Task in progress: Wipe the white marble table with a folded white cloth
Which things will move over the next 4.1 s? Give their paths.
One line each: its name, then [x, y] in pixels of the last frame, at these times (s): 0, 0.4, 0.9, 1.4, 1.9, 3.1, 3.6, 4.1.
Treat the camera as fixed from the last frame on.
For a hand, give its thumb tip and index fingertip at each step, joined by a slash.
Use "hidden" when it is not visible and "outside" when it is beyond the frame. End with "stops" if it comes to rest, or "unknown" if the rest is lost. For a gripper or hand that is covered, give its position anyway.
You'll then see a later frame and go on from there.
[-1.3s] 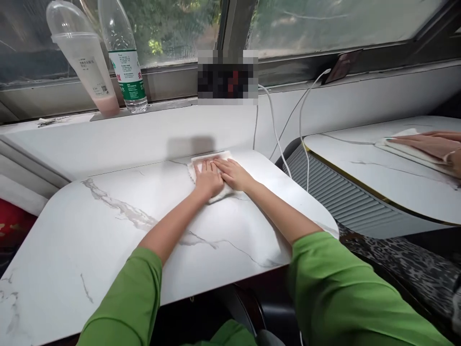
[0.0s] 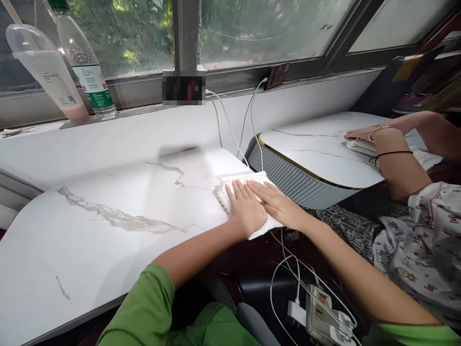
folded white cloth: [249, 204] [229, 183] [207, 157] [205, 157] [199, 196] [156, 176] [158, 173] [159, 203]
left hand: [259, 203]/[246, 185] [235, 180]/[224, 167] [211, 152]/[206, 145] [210, 154]/[206, 147] [209, 191]/[206, 178] [158, 171]/[162, 168] [155, 163]/[157, 160] [158, 198]/[160, 187]
right hand: [261, 202]/[247, 184] [237, 179]/[223, 167] [212, 152]/[206, 145] [210, 156]/[206, 147] [211, 193]/[204, 178] [162, 175]/[158, 166] [160, 166]/[156, 158] [160, 203]/[162, 186]

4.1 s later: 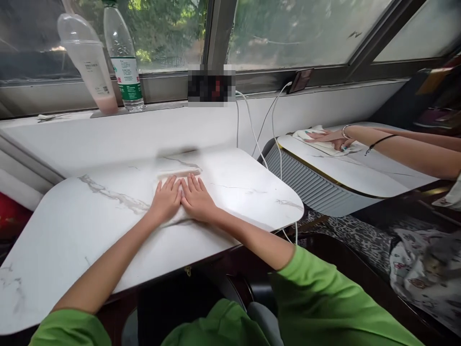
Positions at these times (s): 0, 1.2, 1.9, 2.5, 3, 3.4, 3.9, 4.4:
folded white cloth: [179, 196] [150, 173] [145, 216] [106, 216] [106, 184] [105, 186] [68, 267] [56, 255]
left hand: [179, 190]/[180, 181] [146, 168]/[148, 162] [145, 214]/[146, 199] [98, 213]/[105, 204] [95, 179]/[104, 174] [96, 182]/[103, 175] [53, 258]/[66, 238] [43, 253]/[56, 236]
right hand: [181, 195]/[182, 179] [150, 169]/[148, 162] [149, 216]/[148, 198] [103, 221]/[105, 202] [103, 184]/[104, 172] [103, 186]/[103, 174] [53, 269]/[63, 238] [43, 267]/[53, 235]

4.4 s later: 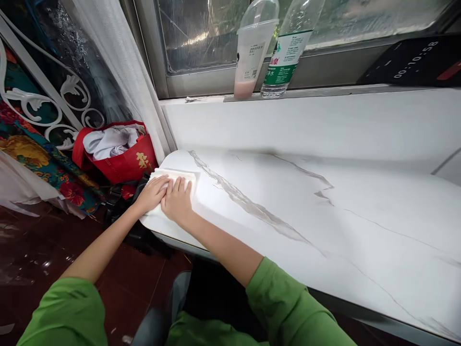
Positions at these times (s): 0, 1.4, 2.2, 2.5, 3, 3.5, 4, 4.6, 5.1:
folded white cloth: [170, 193] [193, 171] [212, 185] [218, 160] [219, 157] [241, 212] [273, 196] [273, 160] [290, 200]
left hand: [166, 188]/[171, 181] [189, 168]/[190, 162] [208, 180]/[212, 173] [216, 153]/[220, 151] [217, 152]/[219, 147] [246, 209]/[245, 192] [280, 195]/[280, 180] [273, 155]/[277, 149] [306, 203]/[301, 183]
right hand: [164, 196]/[172, 179] [190, 174]/[192, 162] [210, 188]/[213, 173] [218, 159]/[219, 149] [221, 157]/[220, 148] [252, 211]/[245, 191] [286, 195]/[279, 180] [281, 156]/[275, 147] [306, 202]/[301, 182]

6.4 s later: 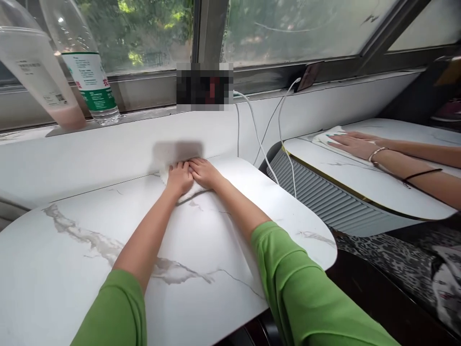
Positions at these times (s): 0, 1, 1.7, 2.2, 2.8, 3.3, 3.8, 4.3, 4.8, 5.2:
folded white cloth: [188, 180] [297, 263] [237, 179] [227, 169] [230, 213] [237, 256] [199, 182] [194, 176] [200, 227] [196, 279]
left hand: [189, 171]/[190, 166] [324, 265]/[297, 228] [244, 177]/[237, 165] [229, 164]/[227, 155] [243, 208]/[235, 192] [247, 252]/[239, 225] [202, 179]/[202, 169] [197, 171]/[198, 163] [207, 225]/[205, 205] [200, 282]/[199, 249]
right hand: [192, 171]/[186, 164] [312, 254]/[292, 226] [244, 174]/[233, 164] [232, 160]/[224, 154] [244, 207]/[232, 189] [249, 245]/[236, 221] [206, 177]/[202, 168] [202, 169]/[197, 164] [212, 221]/[205, 202] [205, 275]/[200, 241]

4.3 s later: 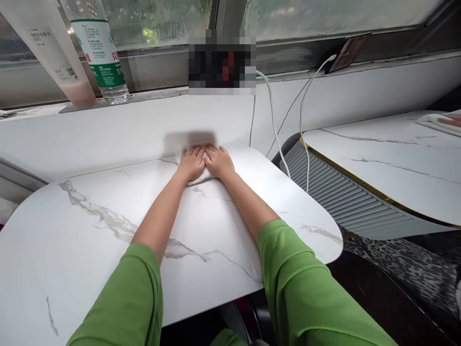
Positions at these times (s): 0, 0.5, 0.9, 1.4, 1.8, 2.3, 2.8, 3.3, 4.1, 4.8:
folded white cloth: [200, 163] [200, 212] [191, 257] [160, 196] [158, 176] [158, 182] [155, 259] [130, 234] [128, 180] [84, 309]
left hand: [203, 159]/[204, 150] [207, 210]/[207, 191] [195, 259]/[197, 231] [157, 196]/[159, 181] [153, 170]/[158, 163] [154, 182]/[157, 170] [150, 259]/[155, 232] [123, 234]/[130, 213] [121, 178]/[127, 169] [72, 311]/[88, 270]
right hand: [207, 157]/[203, 152] [212, 207]/[208, 189] [201, 254]/[199, 225] [165, 194]/[166, 179] [160, 168]/[161, 159] [162, 181]/[162, 169] [157, 264]/[159, 233] [130, 239]/[132, 213] [127, 180]/[127, 168] [74, 324]/[83, 276]

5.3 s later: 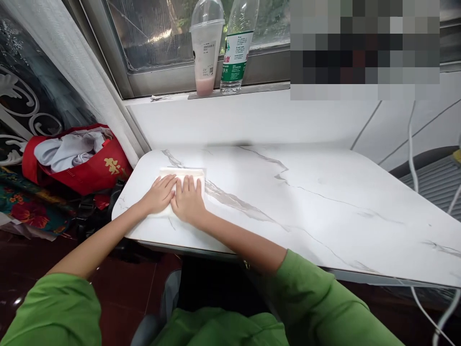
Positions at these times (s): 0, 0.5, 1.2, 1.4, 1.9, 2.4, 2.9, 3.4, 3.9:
folded white cloth: [179, 192] [182, 155] [179, 167] [169, 190] [137, 215] [154, 168] [163, 155] [164, 169] [175, 224]
left hand: [173, 191]/[179, 180] [178, 152]/[182, 147] [175, 166]/[179, 157] [164, 188]/[169, 176] [132, 211]/[141, 197] [152, 163]/[156, 159] [159, 148]/[163, 145] [160, 164]/[163, 157] [172, 216]/[179, 201]
right hand: [174, 195]/[179, 179] [179, 154]/[182, 147] [175, 168]/[179, 157] [163, 192]/[169, 176] [131, 221]/[140, 198] [152, 170]/[156, 159] [160, 155]/[163, 146] [160, 171]/[163, 159] [175, 229]/[174, 205]

